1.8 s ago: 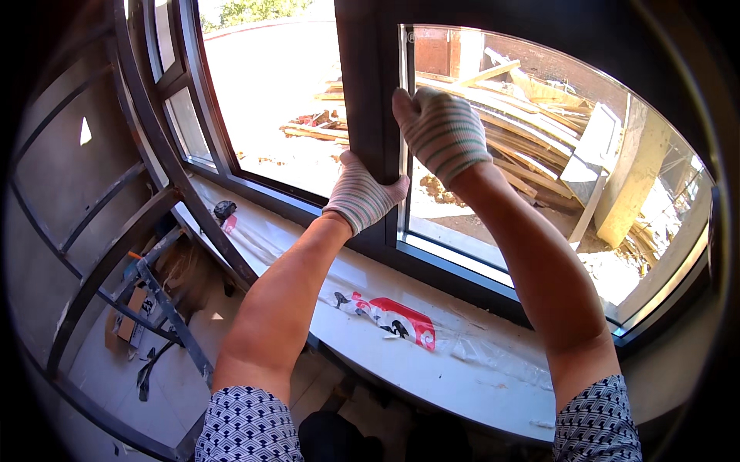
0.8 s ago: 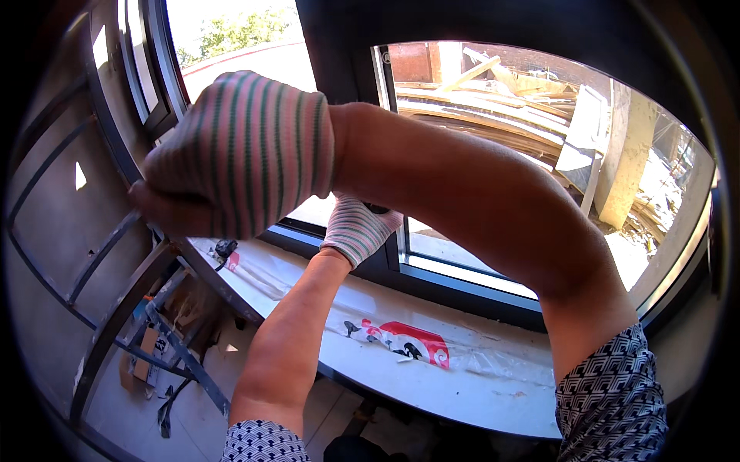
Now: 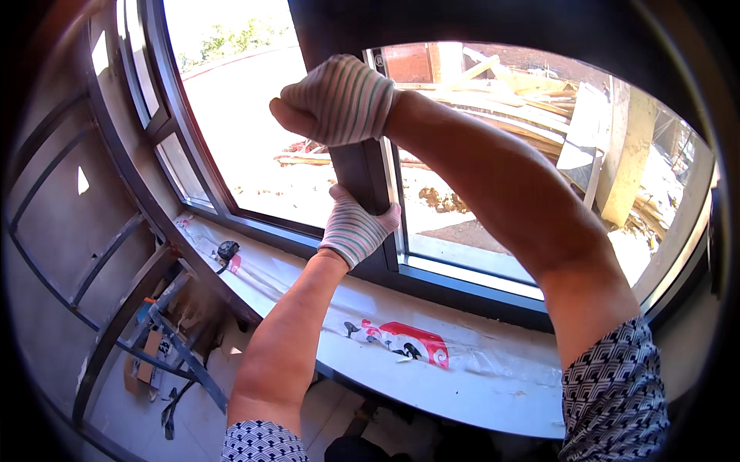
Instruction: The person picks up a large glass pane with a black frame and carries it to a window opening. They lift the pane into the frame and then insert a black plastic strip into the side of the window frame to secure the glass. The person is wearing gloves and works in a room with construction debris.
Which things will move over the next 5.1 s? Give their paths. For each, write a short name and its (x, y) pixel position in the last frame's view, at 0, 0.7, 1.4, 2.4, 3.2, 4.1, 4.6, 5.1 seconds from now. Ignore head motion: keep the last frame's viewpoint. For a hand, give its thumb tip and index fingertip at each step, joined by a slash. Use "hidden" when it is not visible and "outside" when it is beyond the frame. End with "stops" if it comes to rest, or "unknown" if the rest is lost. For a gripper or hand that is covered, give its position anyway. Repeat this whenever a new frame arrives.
black plastic glazing strip: (380, 171) (383, 166) (388, 166) (403, 174) (367, 109) (378, 123) (379, 134) (377, 136)
left hand: (395, 205)/(359, 188) (385, 185)/(377, 184) (401, 204)/(363, 187) (410, 233)/(398, 217) (366, 67)/(347, 93) (359, 150)/(336, 145) (402, 165)/(372, 155) (398, 164)/(371, 144)
right hand: (282, 115)/(294, 108) (396, 156)/(423, 148) (354, 77)/(396, 87) (364, 82)/(390, 106) (376, 91)/(391, 119) (362, 122)/(384, 125) (363, 125)/(387, 135) (367, 105)/(385, 115)

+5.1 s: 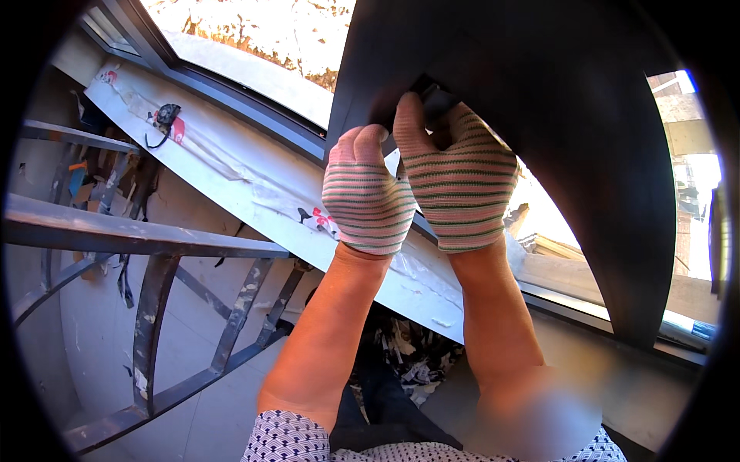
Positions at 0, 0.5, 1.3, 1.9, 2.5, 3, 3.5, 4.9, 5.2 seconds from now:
black plastic glazing strip: (397, 133) (406, 123) (386, 142) (407, 130) (405, 130) (416, 115) (415, 107) (396, 124) (393, 120)
left hand: (401, 151)/(384, 127) (414, 142)/(392, 113) (399, 133)/(370, 101) (437, 101)/(380, 46) (436, 101)/(384, 47) (425, 111)/(376, 47) (423, 116)/(365, 54) (429, 134)/(370, 52) (426, 130)/(360, 51)
right hand: (406, 109)/(419, 125) (401, 106)/(404, 119) (414, 104)/(424, 126) (449, 109)/(428, 128) (429, 97)/(424, 133) (423, 96)/(424, 132) (423, 96)/(422, 134) (435, 109)/(435, 143) (431, 110)/(432, 145)

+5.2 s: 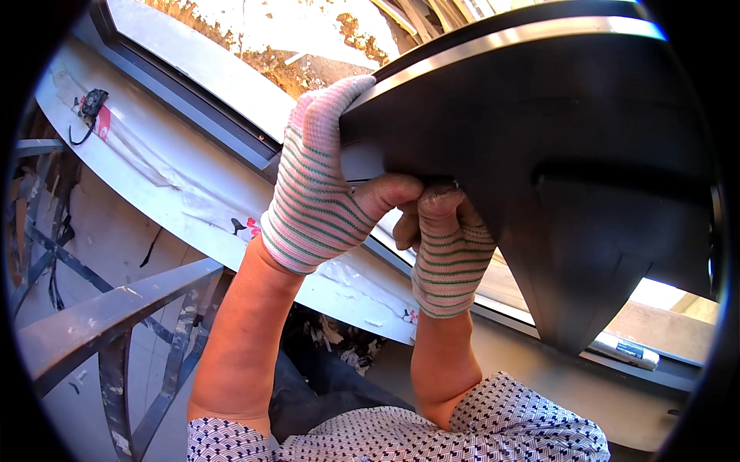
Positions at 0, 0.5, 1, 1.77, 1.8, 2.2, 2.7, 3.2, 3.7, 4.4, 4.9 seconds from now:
black plastic glazing strip: (387, 182) (379, 189) (379, 188) (383, 173) (380, 173) (376, 175) (346, 180) hidden hidden (360, 173) (359, 182)
left hand: (419, 196)/(365, 86) (421, 199)/(373, 89) (403, 182)/(360, 68) (397, 177)/(357, 100) (396, 176)/(357, 101) (380, 147)/(364, 112) (389, 165)/(344, 104) (366, 139)/(325, 87) (356, 154)/(324, 91) (386, 164)/(345, 108) (386, 153)/(360, 107)
right hand: (436, 187)/(420, 212) (438, 185)/(419, 205) (415, 185)/(415, 203) (403, 181)/(401, 185) (403, 180)/(402, 182) (392, 199)/(396, 170) (361, 197)/(365, 200) (305, 186)/(313, 188) (300, 186)/(301, 185) (367, 174)/(390, 177) (365, 191)/(382, 181)

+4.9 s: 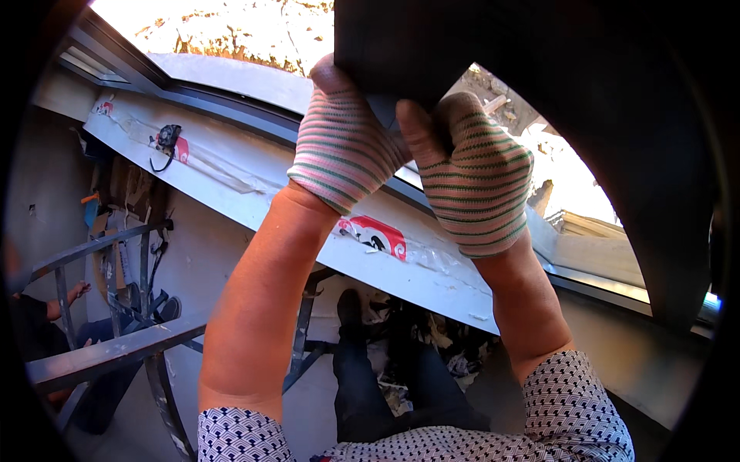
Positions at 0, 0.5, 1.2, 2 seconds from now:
left hand: (421, 89)/(391, 64) (447, 95)/(421, 77) (418, 117)/(356, 71) (430, 97)/(352, 54)
right hand: (410, 130)/(430, 121) (365, 179)/(384, 175) (365, 279)/(378, 284) (534, 202)/(528, 204)

